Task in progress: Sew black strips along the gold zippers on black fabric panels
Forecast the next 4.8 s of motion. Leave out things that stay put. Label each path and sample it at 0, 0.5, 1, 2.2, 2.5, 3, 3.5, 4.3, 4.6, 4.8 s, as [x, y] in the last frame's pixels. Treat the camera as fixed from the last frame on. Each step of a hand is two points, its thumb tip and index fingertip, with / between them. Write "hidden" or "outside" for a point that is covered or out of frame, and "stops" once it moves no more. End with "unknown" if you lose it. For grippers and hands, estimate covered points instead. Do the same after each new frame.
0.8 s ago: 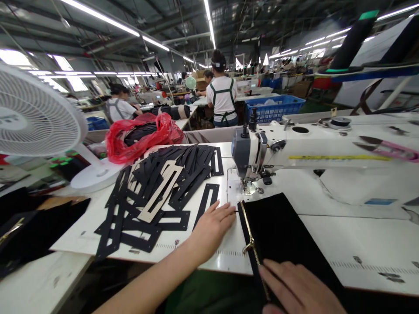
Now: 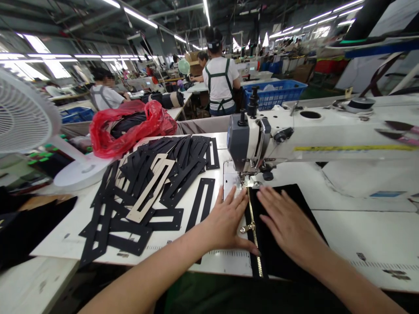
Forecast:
black fabric panel with gold zipper: [285, 234] [283, 233] [282, 234] [287, 236] [285, 239] [282, 237] [285, 239] [282, 240] [281, 229] [279, 220]
black slotted strip: [200, 212] [210, 248] [207, 237] [227, 231] [227, 234] [252, 234] [258, 230] [256, 229] [251, 221] [250, 214]
left hand: [260, 252]/[250, 194] [199, 299]/[207, 236] [203, 305]/[214, 217] [213, 230]/[225, 216] [215, 205]/[229, 199] [239, 214]/[246, 208] [236, 214]/[245, 204] [240, 213]/[248, 207] [244, 209]/[249, 203] [245, 198]/[250, 194]
right hand: [271, 215]/[264, 196] [258, 223]/[251, 200] [250, 242]/[246, 232] [260, 221]/[249, 201] [258, 224]/[248, 205] [258, 223]/[247, 201] [253, 224]/[241, 202] [258, 227]/[244, 206] [258, 225]/[244, 204] [259, 213]/[246, 194]

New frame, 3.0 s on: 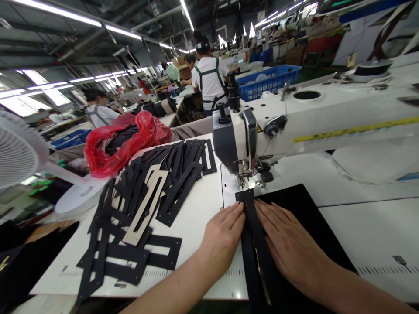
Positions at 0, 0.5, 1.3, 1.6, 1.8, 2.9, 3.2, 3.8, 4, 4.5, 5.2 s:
black fabric panel with gold zipper: [295, 246] [299, 247] [294, 249] [292, 236] [288, 225] [288, 214] [287, 214] [286, 218] [287, 219] [291, 211] [285, 193]
black slotted strip: [255, 253] [262, 245] [259, 245] [252, 235] [250, 225] [248, 212] [247, 212] [249, 219] [251, 220] [251, 212] [249, 195]
left hand: [241, 222]/[249, 213] [238, 222]/[247, 210] [242, 222]/[251, 211] [246, 216]/[251, 207] [246, 203]/[251, 197] [245, 199]/[252, 191] [246, 199]/[252, 191] [247, 198]/[250, 192] [247, 195]/[250, 192] [246, 212]/[253, 207] [245, 192]/[249, 193]
right hand: [264, 231]/[248, 207] [259, 231]/[242, 208] [265, 234]/[246, 212] [265, 232]/[245, 210] [265, 217]/[246, 197] [265, 211]/[246, 190] [266, 212]/[246, 191] [263, 209]/[246, 190] [264, 206]/[247, 188] [269, 219]/[251, 200] [262, 199]/[246, 185]

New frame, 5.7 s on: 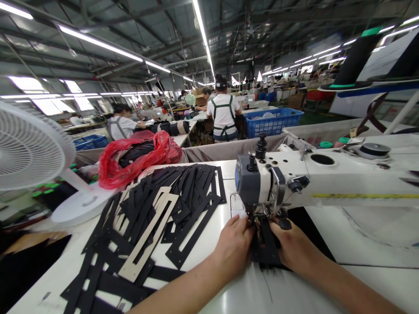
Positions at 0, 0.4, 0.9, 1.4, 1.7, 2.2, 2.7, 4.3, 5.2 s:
black fabric panel with gold zipper: [293, 237] [292, 238] [295, 239] [293, 242] [296, 241] [291, 230] [291, 221] [315, 281] [310, 272]
black slotted strip: [263, 234] [263, 237] [264, 238] [261, 235] [262, 235] [260, 226] [261, 221] [293, 230] [291, 230]
left hand: [254, 244]/[259, 231] [254, 246]/[260, 235] [256, 247]/[264, 238] [257, 261]/[262, 253] [259, 256]/[263, 251] [257, 237]/[258, 236] [255, 235]/[260, 232] [280, 283]/[286, 276] unknown
right hand: [270, 239]/[263, 234] [268, 222]/[266, 227] [266, 217]/[267, 223] [282, 270]/[262, 255] [283, 262]/[261, 251] [277, 243]/[264, 242] [273, 229]/[260, 228] unknown

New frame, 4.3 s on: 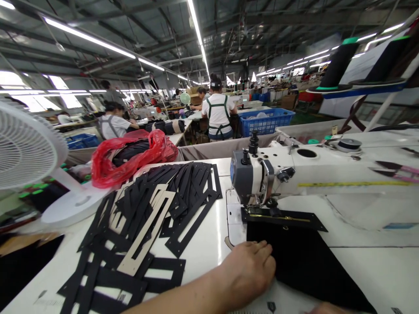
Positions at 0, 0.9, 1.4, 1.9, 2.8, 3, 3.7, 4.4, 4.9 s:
black fabric panel with gold zipper: [301, 262] [298, 255] [296, 252] [298, 259] [295, 254] [294, 253] [292, 251] [293, 248] [295, 247]
black slotted strip: [283, 219] [281, 219] [280, 219] [283, 218] [285, 215] [285, 214] [285, 210] stops

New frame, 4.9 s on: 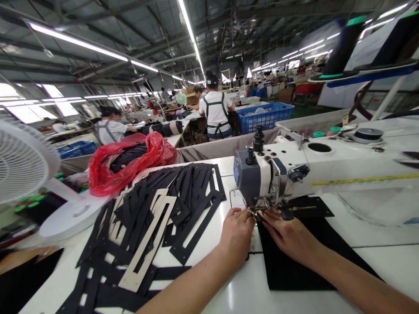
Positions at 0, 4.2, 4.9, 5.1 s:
black fabric panel with gold zipper: [310, 250] [303, 272] [319, 273] [312, 267]
black slotted strip: [293, 209] [267, 270] [279, 272] [276, 268]
left hand: [254, 220]/[256, 224] [254, 240]/[257, 240] [258, 240]/[261, 241] [255, 239]/[258, 229]

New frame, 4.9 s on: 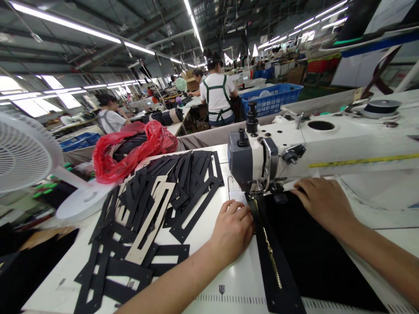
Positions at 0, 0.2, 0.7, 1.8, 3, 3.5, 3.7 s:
black fabric panel with gold zipper: [311, 253] [305, 247] [302, 248] [302, 245] [304, 240] [301, 233] [298, 226]
black slotted strip: [272, 251] [269, 247] [273, 252] [271, 248] [267, 240] [266, 233] [264, 225]
left hand: [253, 222]/[256, 223] [250, 221]/[253, 212] [257, 223]/[263, 220] [253, 220]/[258, 217] [257, 239]/[263, 231] [256, 231]/[261, 224] [255, 225]/[260, 219]
right hand: [293, 190]/[294, 192] [276, 212]/[271, 204] [266, 220]/[258, 205] [265, 218]/[257, 204] [271, 239]/[259, 223] [270, 231]/[259, 216] [268, 223]/[257, 211]

